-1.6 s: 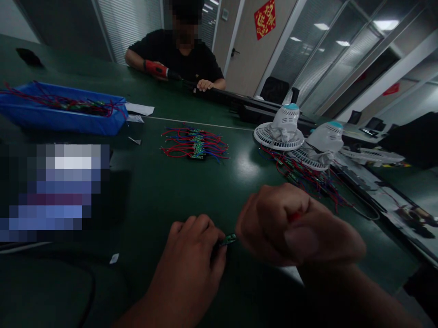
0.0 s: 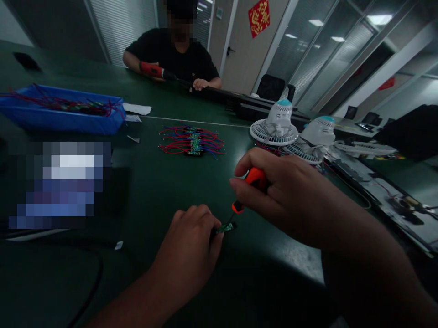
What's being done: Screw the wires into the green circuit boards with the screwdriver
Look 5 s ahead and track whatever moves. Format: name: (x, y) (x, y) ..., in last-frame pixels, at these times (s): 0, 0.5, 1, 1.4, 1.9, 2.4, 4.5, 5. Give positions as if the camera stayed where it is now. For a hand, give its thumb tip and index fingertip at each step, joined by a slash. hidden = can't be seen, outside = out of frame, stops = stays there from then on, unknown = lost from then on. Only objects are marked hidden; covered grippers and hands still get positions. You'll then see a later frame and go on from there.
right hand: (232, 182)/(238, 184) (230, 182)/(246, 199) (234, 191)/(240, 187) (231, 181)/(248, 194) (238, 187)/(243, 181) (230, 181)/(246, 189) (238, 187)/(238, 183) unknown

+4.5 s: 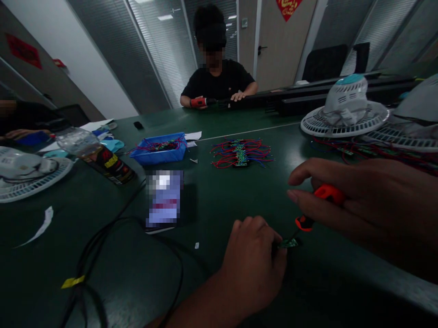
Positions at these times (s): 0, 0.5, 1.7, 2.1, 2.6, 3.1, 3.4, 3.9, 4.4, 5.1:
orange and black screwdriver: (311, 213) hidden (318, 211) (318, 208) (318, 211) (320, 207) (321, 212) (321, 208) (324, 213) (321, 214)

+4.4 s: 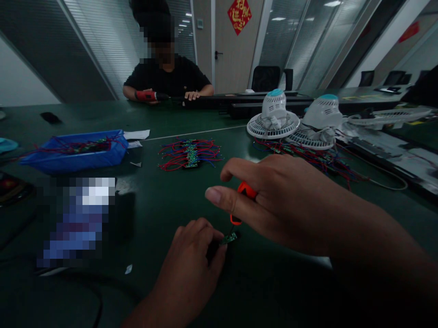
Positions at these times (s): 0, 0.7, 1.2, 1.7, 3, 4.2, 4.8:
orange and black screwdriver: (240, 207) (241, 207) (242, 199) (234, 194) (245, 231) (245, 237) (248, 235)
left hand: (218, 245)/(223, 244) (218, 245)/(223, 245) (219, 245)/(222, 246) (218, 245)/(223, 246) (223, 242)/(230, 241) (226, 249)/(233, 250) (224, 251)/(230, 250)
right hand: (216, 193)/(231, 189) (226, 196)/(230, 189) (229, 201)/(221, 175) (225, 188)/(220, 176) (242, 245)/(238, 235) (246, 256)/(247, 248) (245, 250)/(245, 245)

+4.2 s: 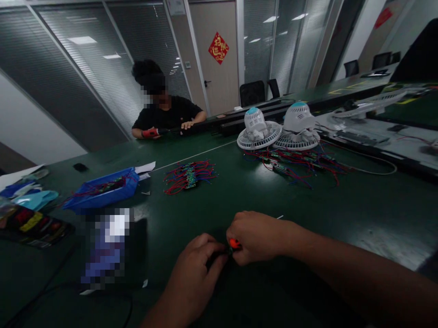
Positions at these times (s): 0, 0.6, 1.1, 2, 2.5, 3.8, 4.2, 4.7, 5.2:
right hand: (238, 258)/(240, 253) (238, 253)/(239, 250) (236, 255)/(237, 253) (237, 250)/(238, 248) (235, 249)/(234, 247) (233, 250)/(231, 248) (228, 255)/(227, 250) (226, 253)/(223, 250) (227, 262)/(231, 258)

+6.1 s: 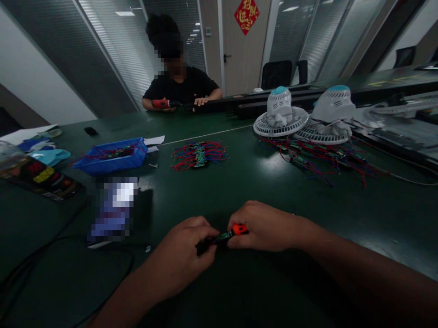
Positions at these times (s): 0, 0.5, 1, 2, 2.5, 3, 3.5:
left hand: (213, 246)/(222, 244) (209, 244)/(223, 241) (202, 242)/(221, 241) (212, 239)/(222, 244) (218, 240)/(226, 240) (218, 238)/(226, 240) (219, 239)/(229, 238)

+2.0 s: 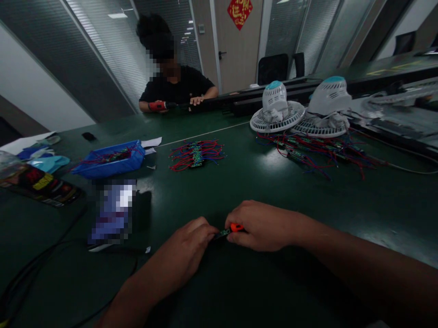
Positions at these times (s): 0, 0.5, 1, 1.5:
left hand: (209, 237)/(220, 241) (216, 238)/(223, 237) (216, 236)/(224, 237) (217, 236)/(227, 235)

